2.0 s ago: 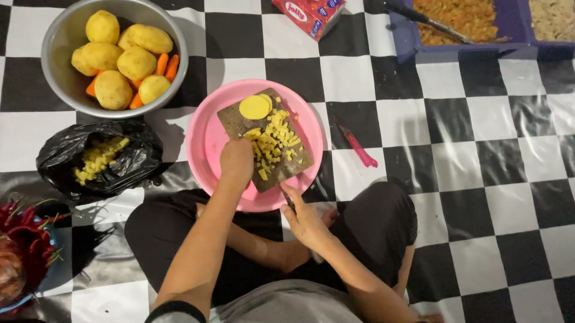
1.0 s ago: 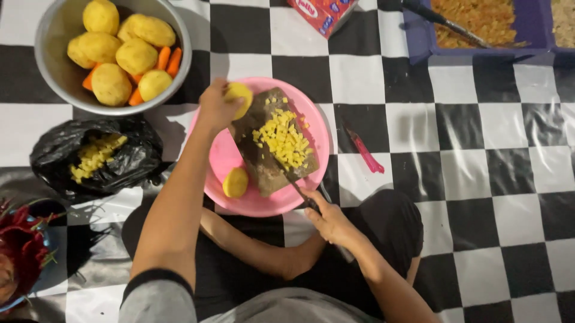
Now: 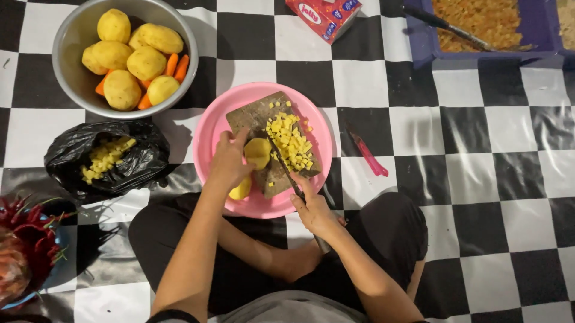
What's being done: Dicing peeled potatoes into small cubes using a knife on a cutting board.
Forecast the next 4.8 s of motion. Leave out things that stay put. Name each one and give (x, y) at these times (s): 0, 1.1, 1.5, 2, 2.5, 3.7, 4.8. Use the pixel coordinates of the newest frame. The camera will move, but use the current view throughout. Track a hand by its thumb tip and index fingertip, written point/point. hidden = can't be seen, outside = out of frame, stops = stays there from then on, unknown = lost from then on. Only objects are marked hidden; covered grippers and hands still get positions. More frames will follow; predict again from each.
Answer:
dark-handled kitchen knife: (289, 177) (290, 184) (287, 180) (283, 175) (285, 181) (278, 177) (270, 175)
left hand: (254, 168)/(246, 131) (270, 176)/(250, 144) (266, 176)/(252, 136) (266, 176)/(253, 141) (266, 173)/(253, 140) (260, 169)/(251, 139) (259, 174)/(245, 146)
right hand: (294, 197)/(291, 175) (293, 206)/(290, 183) (294, 206)/(291, 182) (287, 204)/(285, 181) (291, 209)/(288, 188) (283, 199)/(279, 181) (278, 199)/(275, 179)

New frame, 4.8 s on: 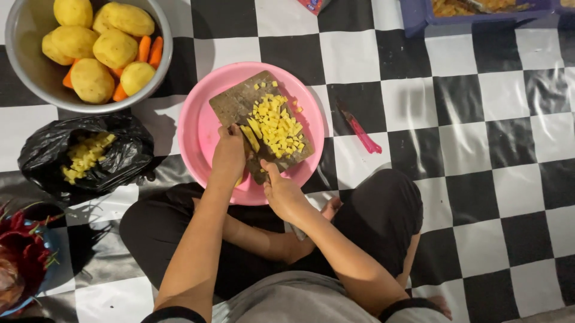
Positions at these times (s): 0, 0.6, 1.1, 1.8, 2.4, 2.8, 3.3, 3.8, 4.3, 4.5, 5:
dark-handled kitchen knife: (259, 161) (266, 173) (255, 164) (265, 177) (253, 170) (255, 177) (271, 173) (281, 160) (281, 157) (286, 160) (297, 154)
left hand: (250, 160)/(232, 131) (245, 159)/(230, 128) (240, 155)/(231, 133) (240, 155)/(233, 141) (231, 144)/(239, 145) (234, 142)/(239, 143) (231, 142)/(231, 141) (253, 115)/(246, 114) (237, 123)/(231, 116) (252, 128)/(227, 127) (256, 130)/(230, 119)
right hand: (268, 186)/(264, 165) (276, 205)/(272, 183) (262, 192)/(260, 167) (273, 207)/(269, 184) (259, 200)/(255, 176) (263, 204)/(259, 182) (280, 200)/(276, 180) (289, 188)/(283, 164) (289, 187)/(284, 165) (293, 187)/(288, 162) (304, 182)/(300, 157)

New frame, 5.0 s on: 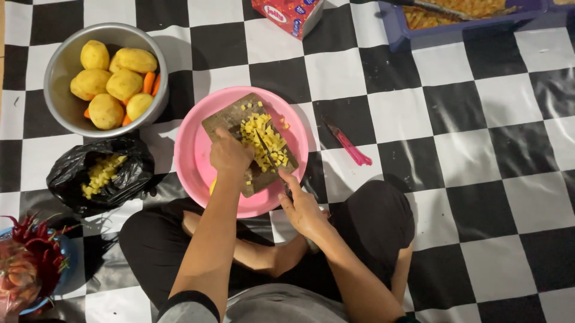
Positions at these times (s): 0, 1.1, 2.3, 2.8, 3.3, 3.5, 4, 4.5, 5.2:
dark-handled kitchen knife: (275, 167) (264, 171) (265, 171) (264, 176) (261, 174) (257, 170) (252, 166) (249, 162) (250, 167)
left hand: (249, 148)/(223, 139) (246, 156)/(234, 141) (235, 148)/(234, 150) (242, 162)/(220, 142) (239, 164)/(224, 139) (240, 163)/(229, 138) stops
right hand: (281, 194)/(279, 170) (273, 199)/(270, 177) (273, 200)/(270, 175) (271, 204)/(267, 181) (270, 203)/(267, 182) (265, 201)/(264, 179) (260, 195)/(258, 174) (256, 186)/(253, 166) (259, 194)/(257, 174)

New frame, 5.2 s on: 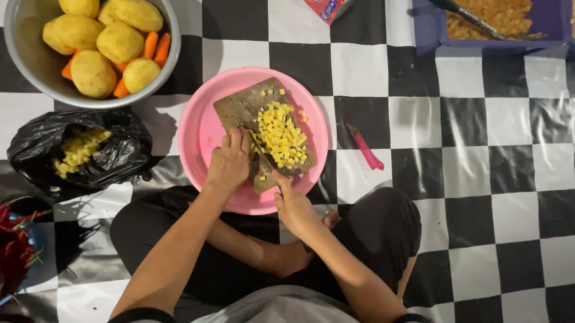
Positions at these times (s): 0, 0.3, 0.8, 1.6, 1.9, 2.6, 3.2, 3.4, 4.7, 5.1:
dark-handled kitchen knife: (269, 167) (270, 167) (274, 173) (272, 173) (271, 172) (273, 179) (267, 171) stops
left hand: (249, 152)/(240, 128) (251, 152)/(240, 126) (254, 160)/(237, 131) (252, 158)/(240, 129) (252, 158)/(240, 128) (251, 156)/(240, 127) (251, 159)/(240, 130) (250, 158)/(239, 129) (253, 154)/(243, 140) (252, 154)/(244, 139)
right hand: (278, 197)/(274, 175) (279, 202)/(275, 180) (280, 205)/(276, 179) (278, 205)/(275, 180) (277, 204)/(274, 179) (280, 209)/(277, 187) (276, 202)/(272, 179) (273, 199)/(269, 177) (275, 202)/(273, 177) (275, 199)/(273, 177)

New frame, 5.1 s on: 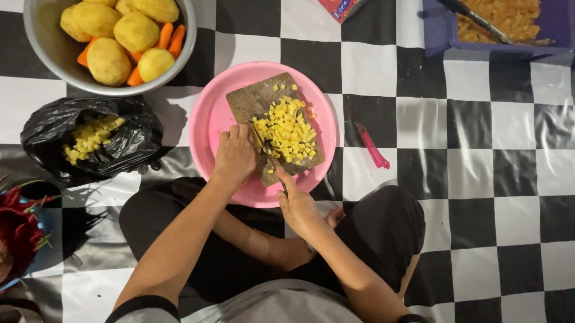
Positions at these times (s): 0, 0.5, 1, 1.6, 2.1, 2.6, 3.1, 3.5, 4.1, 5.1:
dark-handled kitchen knife: (273, 164) (270, 162) (275, 166) (267, 164) (273, 169) (263, 162) (275, 169) (266, 172) (273, 179) (269, 168)
left hand: (255, 149)/(247, 134) (253, 150)/(245, 123) (260, 153)/(244, 124) (247, 142)/(243, 125) (256, 151)/(241, 125) (247, 145)/(241, 126) (256, 150)/(242, 125) (246, 147)/(243, 128) (247, 139)/(243, 128) (244, 138)/(243, 127)
right hand: (280, 194)/(278, 172) (276, 188)/(274, 167) (281, 199)/(277, 173) (272, 190)/(270, 167) (281, 199)/(278, 175) (270, 189)/(267, 165) (282, 203)/(277, 177) (276, 200)/(271, 175) (286, 212)/(281, 191) (275, 197)/(271, 171)

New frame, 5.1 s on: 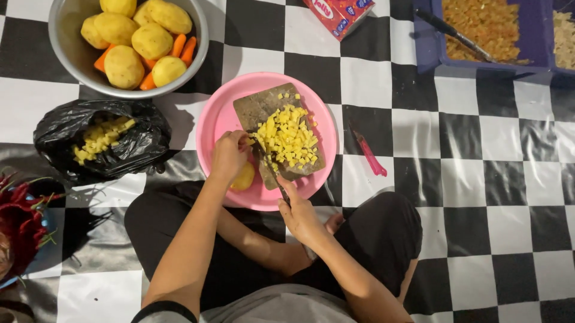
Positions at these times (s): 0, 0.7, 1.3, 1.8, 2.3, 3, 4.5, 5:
dark-handled kitchen knife: (273, 174) (272, 174) (284, 172) (295, 183) (328, 160) (317, 171) (189, 151) (188, 148)
worn brown cutting board: (279, 135) (279, 135) (279, 135) (279, 135) (277, 136) (234, 169) (124, 175) (124, 174)
pile of diced potato: (287, 135) (287, 135) (287, 135) (287, 135) (287, 135) (242, 162) (117, 158) (135, 125)
left hand: (248, 150)/(247, 139) (252, 156)/(251, 150) (248, 148)/(249, 134) (264, 163)/(271, 148) (242, 127)/(241, 124) (191, 183)/(193, 175) (150, 172)/(140, 143) (132, 134)/(127, 125)
right hand: (279, 202)/(275, 177) (282, 205)/(278, 182) (298, 206)/(289, 178) (319, 227)/(316, 191) (317, 175)/(323, 160) (298, 188)/(303, 177) (165, 150)/(176, 147) (165, 151)/(178, 148)

